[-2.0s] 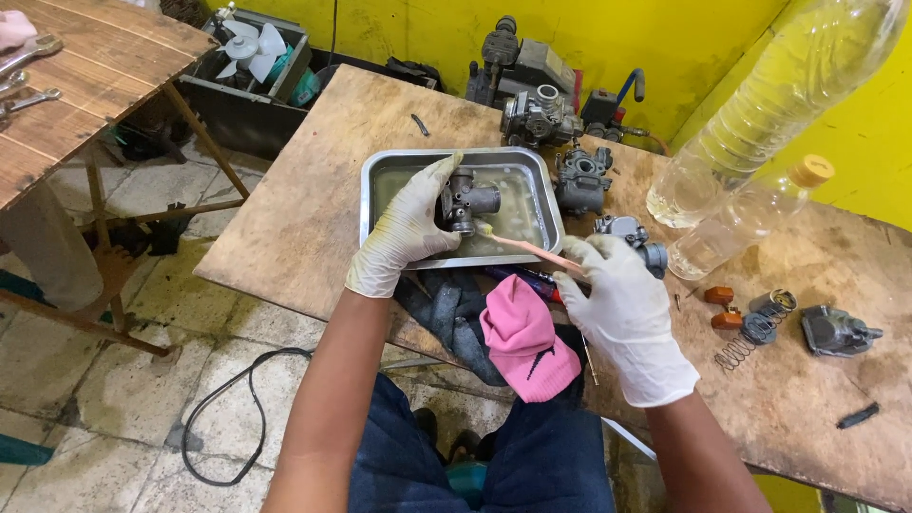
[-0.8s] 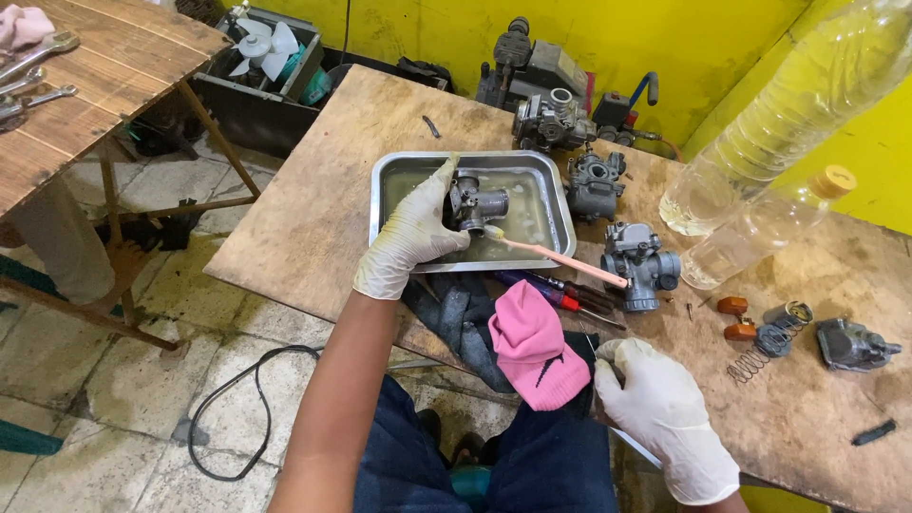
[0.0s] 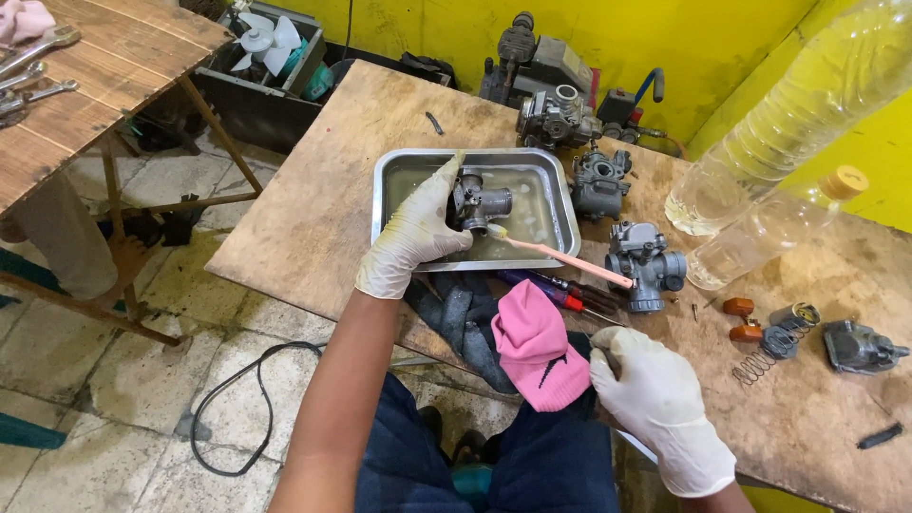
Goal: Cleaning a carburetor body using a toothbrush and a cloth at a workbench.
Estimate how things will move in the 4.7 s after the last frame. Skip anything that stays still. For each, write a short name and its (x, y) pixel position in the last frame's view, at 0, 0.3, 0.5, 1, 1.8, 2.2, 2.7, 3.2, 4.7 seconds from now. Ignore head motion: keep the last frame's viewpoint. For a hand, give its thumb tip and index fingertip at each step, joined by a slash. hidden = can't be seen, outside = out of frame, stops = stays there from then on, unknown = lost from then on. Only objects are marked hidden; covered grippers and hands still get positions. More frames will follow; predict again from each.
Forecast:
pink toothbrush: (560, 256) (560, 256) (560, 256) (544, 248) (516, 210) (499, 202) (512, 202) (530, 235) (549, 249)
left hand: (464, 234)/(462, 150) (463, 238)/(463, 150) (460, 242)/(462, 150) (471, 243)/(464, 149) (462, 239)/(446, 146) (472, 246)/(454, 151) (474, 242)/(463, 163) (470, 241)/(473, 167) (493, 251)/(458, 186)
right hand: (595, 357)/(597, 345) (578, 347)/(595, 349) (580, 337)/(602, 341) (564, 258)/(556, 254) (542, 235)/(516, 213) (517, 225)/(498, 203) (531, 232)/(509, 207) (538, 256)/(525, 235) (572, 290)/(551, 277)

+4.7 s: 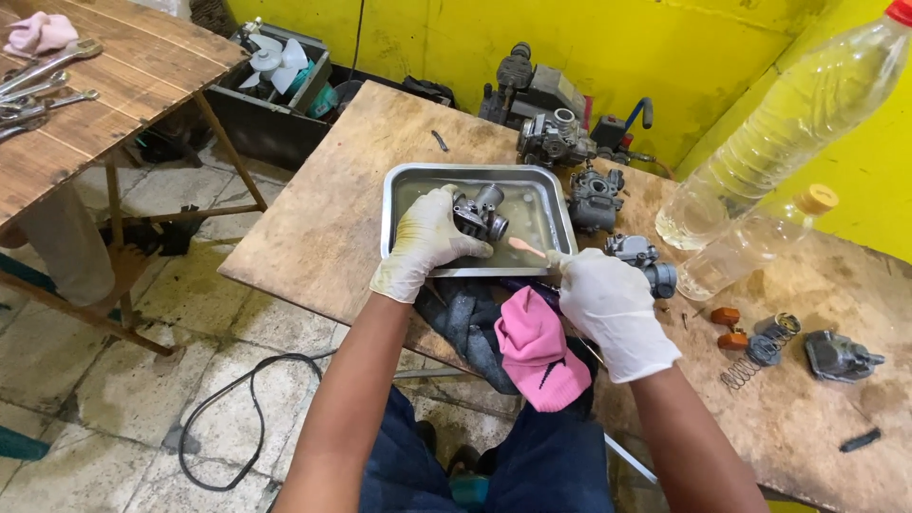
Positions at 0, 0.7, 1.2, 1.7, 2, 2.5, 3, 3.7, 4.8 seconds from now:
pink toothbrush: (550, 256) (503, 230) (513, 237) (516, 240) (496, 229) (500, 229) (517, 247) (526, 237) (544, 254)
left hand: (495, 260)/(463, 198) (491, 265)/(465, 202) (491, 263)/(471, 203) (485, 266)/(470, 205) (487, 267)/(472, 203) (484, 265)/(468, 206) (480, 247)/(470, 177) (482, 252)/(457, 179) (477, 210)/(442, 171)
right hand: (572, 294)/(551, 283) (516, 258)/(505, 238) (524, 268)/(523, 255) (526, 271)/(524, 258) (510, 257)/(500, 241) (514, 257)/(502, 239) (539, 280)/(525, 258) (545, 263)/(529, 235) (555, 270)/(550, 267)

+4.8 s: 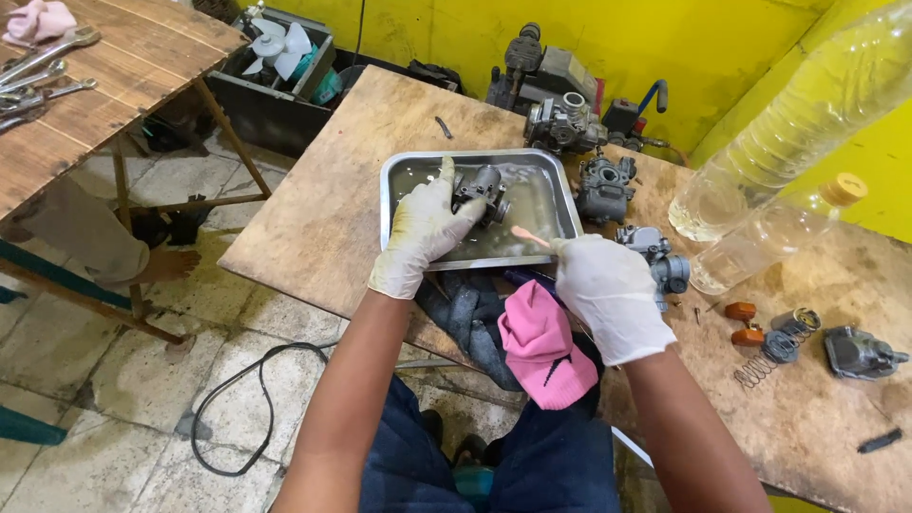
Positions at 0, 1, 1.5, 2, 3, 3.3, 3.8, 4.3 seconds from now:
pink toothbrush: (551, 247) (523, 238) (513, 242) (518, 247) (516, 230) (517, 220) (527, 213) (510, 183)
left hand: (482, 201)/(446, 161) (453, 183)/(459, 182) (450, 184)/(455, 178) (453, 190)/(453, 183) (457, 192)/(451, 191) (457, 188)/(455, 194) (453, 185)/(455, 198) (453, 192)/(488, 188)
right hand: (563, 264)/(557, 260) (544, 250)/(537, 253) (529, 260)/(517, 250) (534, 258)/(532, 254) (539, 247)/(519, 236) (542, 247)/(518, 223) (528, 215)/(524, 218) (491, 251)/(528, 183)

